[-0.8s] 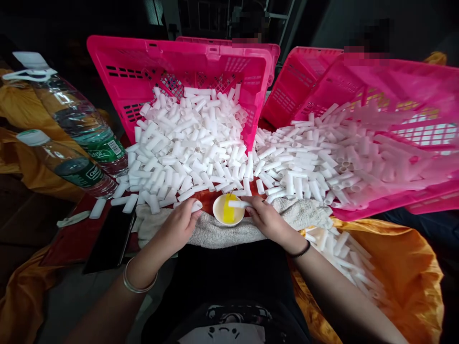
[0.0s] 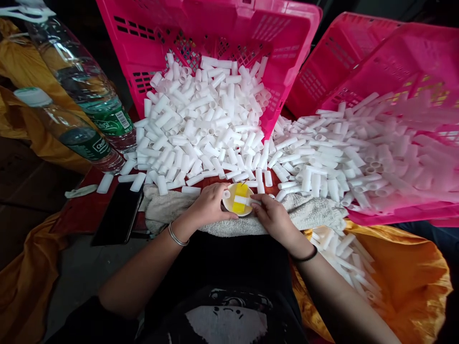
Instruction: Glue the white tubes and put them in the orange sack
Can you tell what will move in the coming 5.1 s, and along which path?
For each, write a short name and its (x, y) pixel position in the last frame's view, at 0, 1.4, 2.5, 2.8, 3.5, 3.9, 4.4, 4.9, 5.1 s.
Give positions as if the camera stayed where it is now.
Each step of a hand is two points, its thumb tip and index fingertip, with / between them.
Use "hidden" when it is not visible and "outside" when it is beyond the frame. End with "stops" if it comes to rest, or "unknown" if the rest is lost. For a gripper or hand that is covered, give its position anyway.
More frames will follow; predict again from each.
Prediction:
yellow sponge strip: (240, 199) (261, 199) (261, 199) (261, 199) (242, 200) stops
wide white tube: (226, 195) (250, 207) hidden hidden hidden hidden hidden hidden hidden
narrow white tube: (244, 201) (264, 206) hidden hidden hidden hidden hidden hidden hidden
wide white tube: hidden hidden hidden (209, 192) (228, 194) (227, 193) (227, 193) (229, 188) (238, 198)
narrow white tube: hidden hidden hidden (259, 189) (246, 195) (245, 204) (246, 204) (255, 192) (254, 202)
left hand: (237, 219)/(233, 187) (248, 208)/(246, 199) (200, 192)/(202, 190) (213, 198)/(210, 189) (237, 220)/(235, 187) (237, 220)/(234, 186) (237, 219)/(234, 186) (230, 193)/(234, 188) (238, 199)/(238, 193)
right hand: (252, 204)/(249, 197) (269, 193)/(267, 210) (302, 181)/(311, 180) (267, 196)/(259, 181) (252, 199)/(246, 195) (254, 207)/(248, 207) (251, 208)/(251, 203) (262, 197)/(261, 191) (258, 200)/(254, 200)

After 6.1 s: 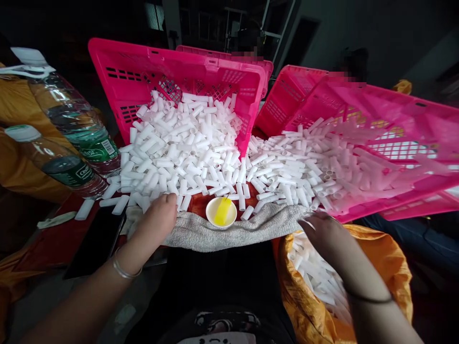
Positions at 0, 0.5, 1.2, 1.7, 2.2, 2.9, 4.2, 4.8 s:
wide white tube: hidden hidden (198, 219) (193, 226) (210, 209) (209, 209) hidden hidden
wide white tube: hidden hidden hidden hidden hidden hidden (187, 200) (191, 224)
left hand: (176, 204)/(178, 204) (185, 204)/(184, 198) (193, 221)/(201, 215) (187, 226)/(196, 226) (219, 230)/(217, 200) (217, 231)/(214, 206) (184, 204)/(190, 201) (194, 227)/(196, 216)

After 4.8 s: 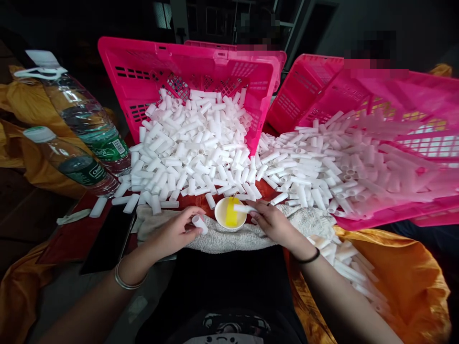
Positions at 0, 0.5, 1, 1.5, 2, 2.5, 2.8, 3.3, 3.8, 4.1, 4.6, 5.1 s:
wide white tube: (200, 225) (204, 221) (221, 208) (219, 209) (219, 208) (215, 204) (230, 210) (247, 246) hidden hidden hidden hidden
narrow white tube: (243, 208) (238, 204) (236, 211) (236, 216) (236, 217) (246, 203) (245, 212) (255, 245) hidden hidden hidden hidden
wide white tube: hidden hidden hidden hidden hidden hidden hidden hidden hidden (162, 198) (205, 216) (219, 209)
left hand: (203, 227)/(205, 217) (196, 225)/(207, 222) (232, 232)/(223, 202) (231, 231)/(222, 202) (230, 231)/(222, 202) (225, 221)/(219, 202) (227, 214)/(229, 207) (251, 257)/(251, 254) (158, 202)/(153, 196) (166, 201)/(159, 191) (212, 223)/(208, 213) (227, 232)/(224, 203)
right hand: (254, 208)/(246, 199) (243, 206)/(238, 201) (243, 213)/(238, 211) (241, 216)/(241, 214) (241, 219)/(242, 218) (255, 208)/(255, 206) (253, 210)/(251, 209) (253, 229)/(255, 246) unknown

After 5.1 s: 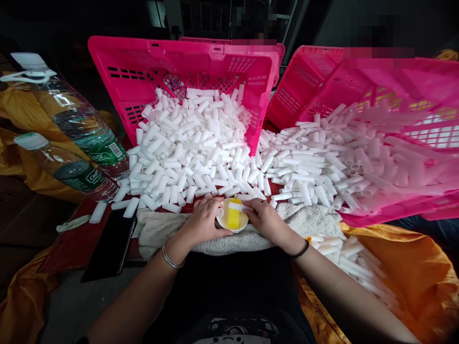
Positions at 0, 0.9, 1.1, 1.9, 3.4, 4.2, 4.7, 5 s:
wide white tube: (220, 211) (219, 213) (219, 212) (233, 215) (235, 238) hidden hidden hidden
narrow white tube: (240, 206) (238, 220) (237, 221) (256, 216) (262, 234) hidden hidden hidden
left hand: (230, 234)/(226, 205) (231, 234)/(225, 205) (230, 235)/(225, 205) (230, 219)/(234, 209) (244, 244)/(236, 231) (221, 233)/(217, 201) (232, 234)/(227, 197) (234, 236)/(227, 196)
right hand: (246, 211)/(240, 206) (246, 224)/(240, 221) (246, 224)/(241, 225) (256, 217)/(250, 211) (273, 216)/(277, 239) unknown

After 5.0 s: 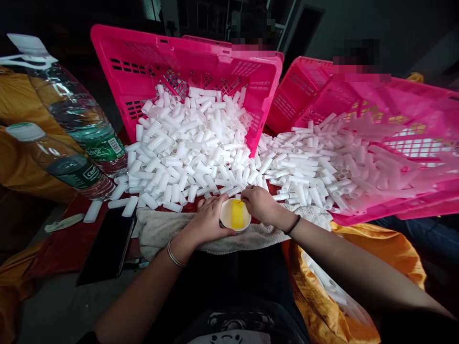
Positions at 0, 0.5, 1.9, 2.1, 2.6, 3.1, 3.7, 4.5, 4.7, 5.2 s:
wide white tube: hidden hidden hidden hidden hidden hidden (206, 221) (226, 213) (225, 212) (222, 211)
narrow white tube: hidden hidden hidden hidden hidden hidden (257, 198) (240, 205) stops
left hand: (235, 234)/(229, 195) (234, 234)/(228, 194) (234, 236)/(227, 195) (234, 236)/(226, 195) (228, 226)/(223, 192) (207, 207)/(212, 209) (199, 224)/(208, 218) (232, 235)/(227, 208) stops
right hand: (245, 198)/(243, 202) (242, 197)/(240, 200) (257, 208)/(254, 213) (251, 203)/(248, 207) (236, 194)/(237, 197) (269, 180)/(261, 178) (269, 199)/(258, 190) (247, 207)/(240, 200) (247, 209)/(242, 204) (247, 208)/(244, 207)

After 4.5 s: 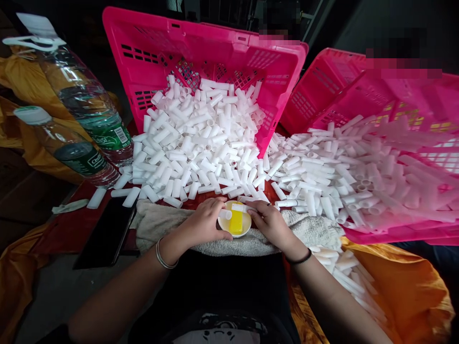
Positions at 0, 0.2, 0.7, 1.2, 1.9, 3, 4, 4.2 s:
wide white tube: (226, 214) (225, 213) (222, 212) (222, 211) (248, 235) hidden hidden hidden
narrow white tube: (241, 207) (243, 208) (242, 210) (245, 210) (262, 236) hidden hidden hidden
narrow white tube: hidden hidden hidden hidden hidden (281, 202) (242, 212) (245, 213)
left hand: (230, 238)/(228, 209) (230, 238)/(229, 207) (228, 237)/(227, 207) (227, 237)/(227, 206) (250, 241)/(246, 237) (205, 188)/(203, 179) (232, 239)/(231, 203) (231, 238)/(231, 203)
right hand: (248, 211)/(242, 203) (249, 213)/(244, 207) (249, 212)/(245, 210) (253, 214)/(250, 209) (263, 224)/(260, 236) (290, 202)/(283, 200) (251, 218)/(245, 213) (251, 217)/(246, 211)

